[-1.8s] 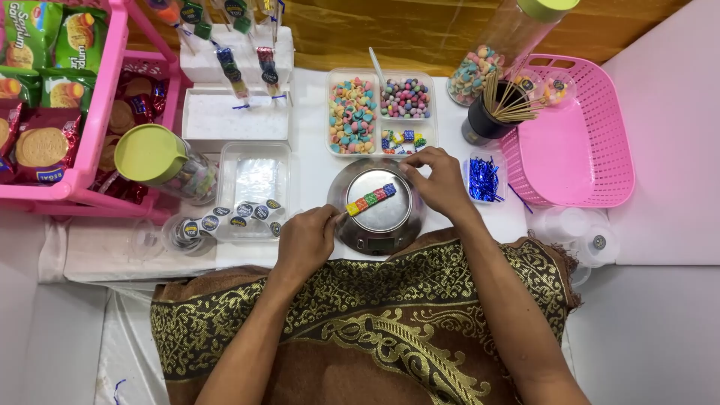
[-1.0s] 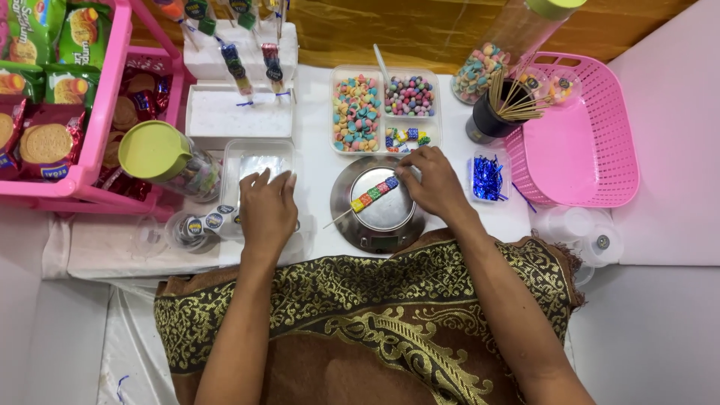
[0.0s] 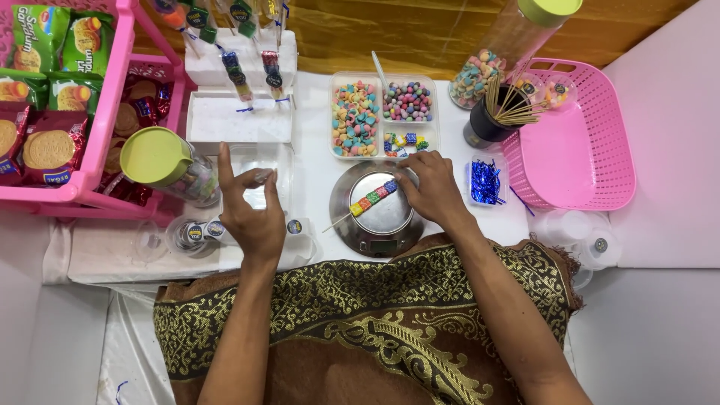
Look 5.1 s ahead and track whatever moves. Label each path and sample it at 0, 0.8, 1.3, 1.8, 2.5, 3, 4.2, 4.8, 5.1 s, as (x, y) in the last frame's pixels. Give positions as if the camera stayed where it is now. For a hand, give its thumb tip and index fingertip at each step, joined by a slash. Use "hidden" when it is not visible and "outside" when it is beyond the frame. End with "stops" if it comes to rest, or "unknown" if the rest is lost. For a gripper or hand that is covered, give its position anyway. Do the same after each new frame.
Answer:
colorful candy skewer: (370, 200) (370, 200) (370, 200) (370, 200) (370, 200) (370, 200) (372, 204) (386, 189) (388, 190)
small clear plastic bag: (261, 180) (388, 212) (385, 213) (387, 209) (387, 208) (398, 192) (474, 144) (464, 139) (448, 141)
left hand: (269, 172)/(221, 148) (372, 230)/(366, 207) (371, 210)/(370, 203) (374, 213)/(370, 207) (372, 209)/(369, 203) (370, 210)/(368, 202) (341, 225)/(347, 226) (353, 216)/(359, 215) (357, 217)/(363, 216)
right hand: (398, 176)/(398, 167) (396, 207)/(398, 197) (395, 206)/(387, 191) (384, 204)/(385, 196) (385, 200)/(387, 197) (386, 200)/(396, 207) (456, 145)/(454, 152) (439, 150)/(441, 159) (435, 152)/(435, 159)

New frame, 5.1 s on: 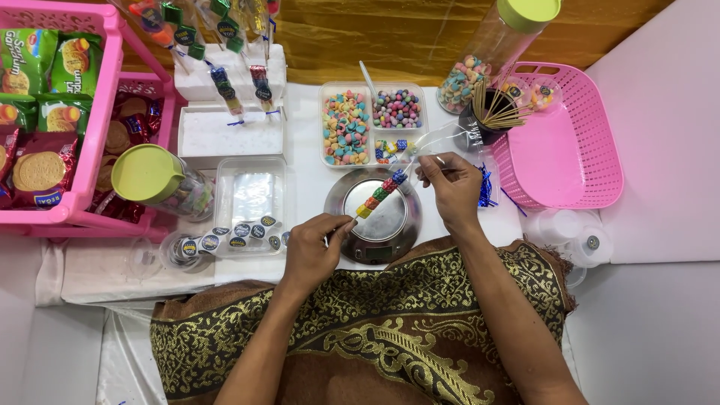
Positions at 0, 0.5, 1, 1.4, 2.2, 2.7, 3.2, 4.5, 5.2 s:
colorful candy skewer: (378, 197) (380, 200) (379, 197) (379, 196) (382, 197) (381, 196) (392, 190) (393, 181) (393, 182)
small clear plastic bag: (434, 146) (401, 156) (395, 184) (387, 196) (386, 197) (381, 198) (392, 190) (394, 181) (393, 183)
right hand: (422, 157)/(422, 164) (400, 181)/(402, 152) (404, 175)/(407, 154) (393, 187)/(388, 183) (382, 190)/(380, 185) (367, 213)/(364, 205) (374, 207)/(374, 206) (370, 211)/(374, 201) (375, 202)/(370, 196)

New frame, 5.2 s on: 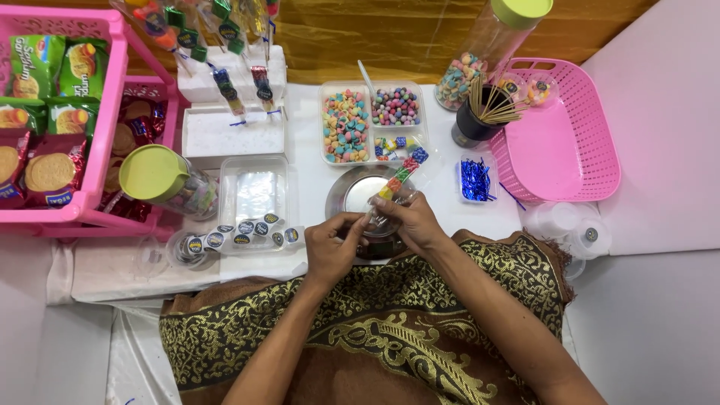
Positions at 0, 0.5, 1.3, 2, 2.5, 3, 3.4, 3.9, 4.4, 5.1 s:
colorful candy skewer: (397, 179) (389, 179) (377, 193) (368, 183) (366, 175) (375, 159) (373, 159) (370, 163) (379, 163) (379, 166)
small clear plastic bag: (397, 180) (389, 179) (377, 193) (368, 183) (366, 175) (375, 161) (373, 160) (370, 163) (379, 163) (379, 166)
left hand: (364, 218)/(368, 220) (365, 225)/(367, 225) (382, 220)/(371, 205) (380, 216)/(370, 195) (373, 206)/(369, 196) (376, 195)/(371, 181) (377, 194)/(370, 179) (376, 199)/(372, 188) stops
right hand: (379, 200)/(374, 193) (366, 209)/(364, 210) (367, 231)/(364, 234) (375, 226)/(372, 222) (376, 229)/(373, 222) (374, 230)/(377, 218) (380, 218)/(383, 209) (376, 222)/(378, 216) (374, 225)/(379, 222) (391, 207)/(386, 207)

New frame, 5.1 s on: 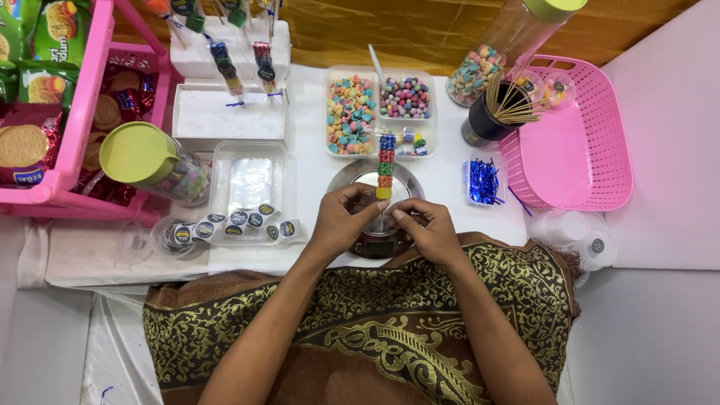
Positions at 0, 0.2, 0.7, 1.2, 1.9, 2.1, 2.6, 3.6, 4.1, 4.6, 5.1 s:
colorful candy skewer: (386, 170) (382, 172) (397, 165) (388, 169) (388, 172) (392, 172) (397, 175) (428, 199) (422, 190) (397, 183) (407, 184)
small clear plastic bag: (386, 170) (382, 172) (397, 165) (388, 169) (388, 172) (392, 172) (397, 174) (430, 197) (423, 188) (397, 182) (407, 182)
left hand: (385, 206)/(381, 195) (382, 208)/(379, 194) (389, 203)/(389, 195) (394, 203)/(389, 198) (397, 203)/(393, 196) (404, 207)/(397, 198) (401, 208)/(403, 202) (406, 232)/(410, 230) (406, 222)/(410, 222) (401, 214)/(402, 212) (410, 225)/(406, 206)
right hand: (396, 212)/(391, 212) (394, 214)/(391, 201) (394, 209)/(397, 212) (392, 215)/(391, 212) (390, 219)/(395, 209) (394, 218)/(400, 211) (398, 216)/(402, 209) (418, 212)/(420, 196) (414, 213)/(415, 188) (397, 224)/(392, 214) (400, 217)/(393, 210)

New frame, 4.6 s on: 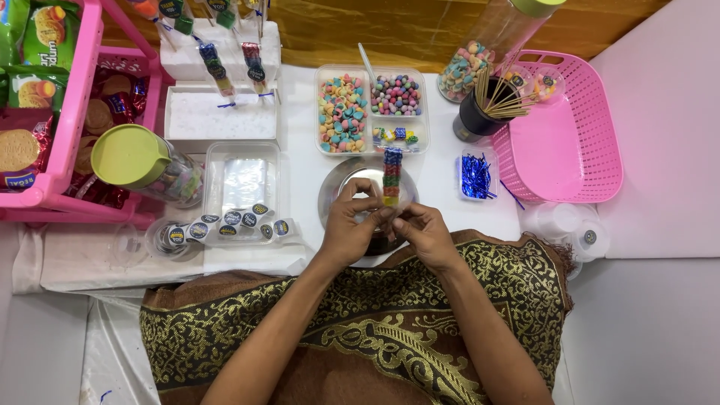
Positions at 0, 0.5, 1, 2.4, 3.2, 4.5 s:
colorful candy skewer: (391, 180) (401, 181) (387, 182) (358, 160) (367, 161) (370, 164)
small clear plastic bag: (391, 179) (401, 180) (387, 181) (357, 156) (367, 158) (370, 160)
left hand: (395, 211)/(396, 209) (404, 222)/(400, 203) (395, 205)/(399, 219) (371, 190)/(378, 193) stops
right hand: (392, 222)/(387, 212) (395, 214)/(388, 208) (393, 213)/(387, 208) (438, 190)/(434, 188) (477, 185)/(479, 182) (485, 180)/(485, 179)

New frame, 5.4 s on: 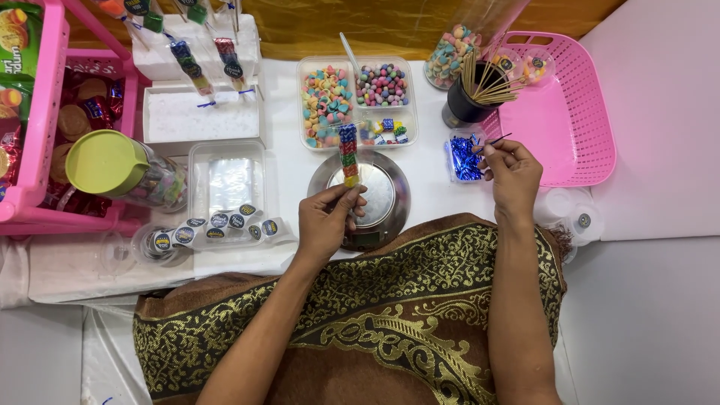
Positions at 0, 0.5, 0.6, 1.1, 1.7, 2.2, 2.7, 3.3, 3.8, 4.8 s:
colorful candy skewer: (350, 159) (350, 159) (350, 159) (350, 159) (350, 158) (350, 158) (349, 159) (350, 160) (377, 163) (401, 186)
small clear plastic bag: (350, 156) (350, 156) (350, 156) (350, 157) (350, 156) (350, 156) (349, 157) (350, 157) (378, 161) (403, 185)
blue twist tie: hidden hidden hidden hidden hidden (472, 147) (476, 156) (487, 137) (401, 178) hidden
left hand: (356, 188)/(361, 186) (356, 188)/(361, 186) (356, 189)/(361, 185) (356, 188)/(361, 186) (356, 188)/(361, 186) (356, 188)/(361, 186) (355, 188)/(360, 185) (353, 188)/(358, 183) (364, 198)/(361, 186) (372, 210)/(370, 199)
right hand: (488, 148)/(491, 142) (487, 157)/(491, 147) (484, 158)/(489, 144) (462, 166)/(461, 162) (472, 164)/(473, 161) (476, 159)/(474, 154) (478, 164)/(476, 156) (484, 151)/(489, 140) (402, 190)/(406, 179) (379, 214)/(393, 181)

